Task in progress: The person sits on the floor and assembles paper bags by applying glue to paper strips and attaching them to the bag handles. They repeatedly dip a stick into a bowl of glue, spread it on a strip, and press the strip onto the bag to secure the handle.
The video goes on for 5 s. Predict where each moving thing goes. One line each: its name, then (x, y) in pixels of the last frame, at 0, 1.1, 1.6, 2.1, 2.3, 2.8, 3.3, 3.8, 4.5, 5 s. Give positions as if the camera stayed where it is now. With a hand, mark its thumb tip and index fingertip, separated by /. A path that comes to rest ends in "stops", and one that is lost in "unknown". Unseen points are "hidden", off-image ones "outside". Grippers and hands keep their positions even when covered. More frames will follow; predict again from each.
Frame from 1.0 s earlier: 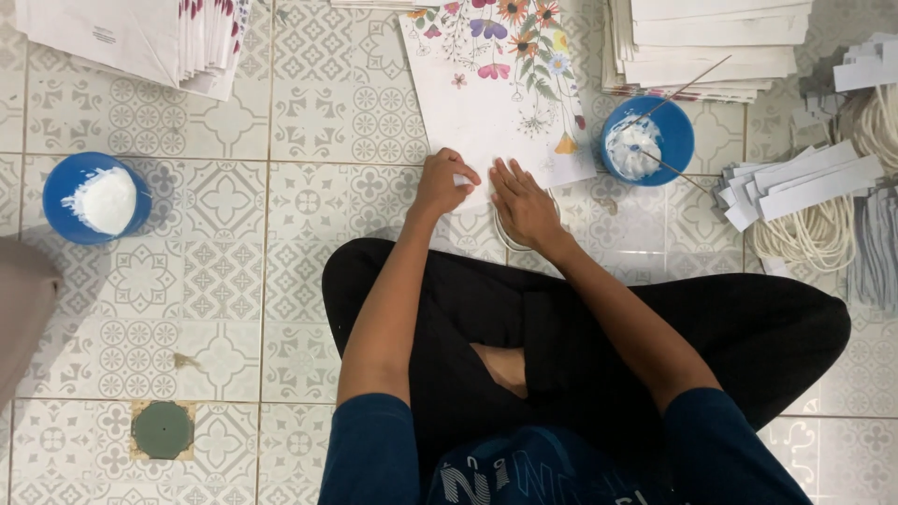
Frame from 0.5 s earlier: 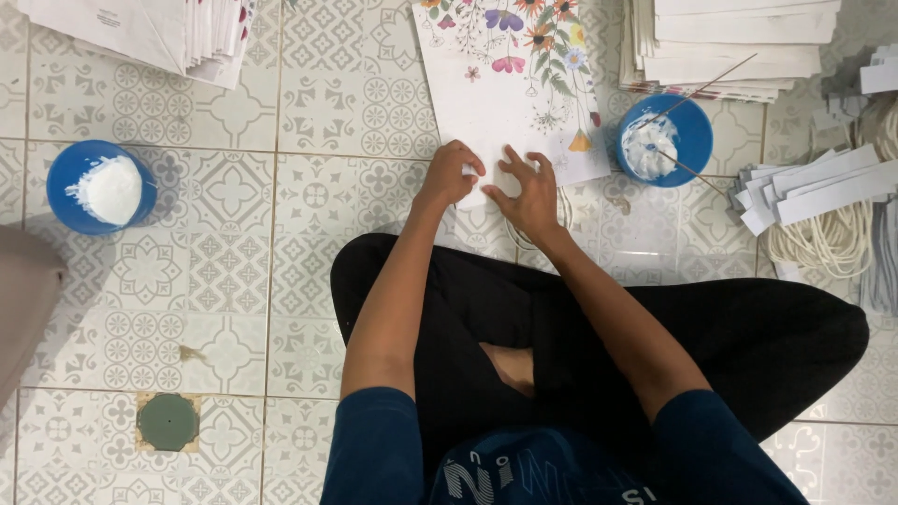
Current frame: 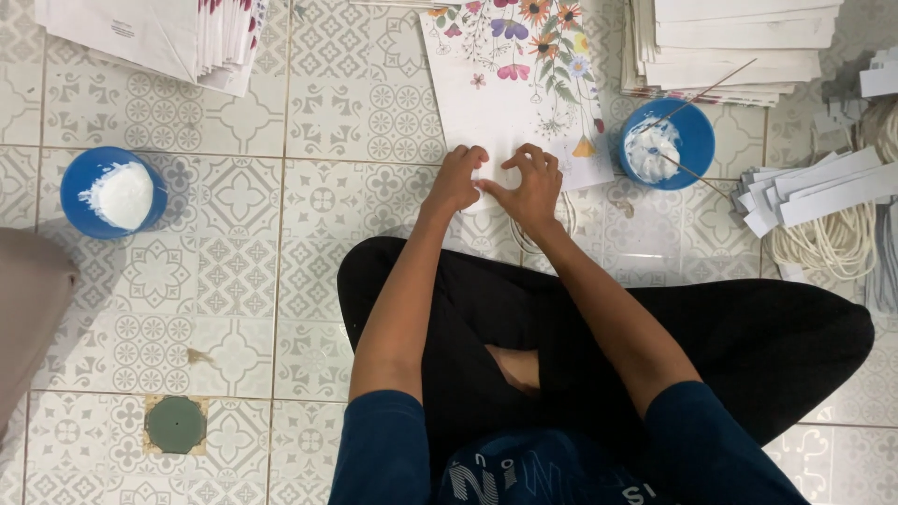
left hand: (475, 189)/(484, 163) (490, 177)/(483, 172) (501, 179)/(493, 178) (501, 179)/(494, 177) (499, 182)/(498, 183) (501, 181)/(489, 184) (502, 176)/(490, 183) (507, 173)/(502, 179) (521, 196)/(542, 174) (533, 193)/(548, 169)
right hand: (479, 184)/(504, 170) (495, 174)/(500, 165) (504, 167)/(508, 164) (541, 162)/(542, 159) (514, 177)/(548, 165) (545, 162)/(556, 161) (509, 174)/(552, 159) (513, 184)/(557, 160) (549, 188)/(546, 167) (543, 208)/(556, 168)

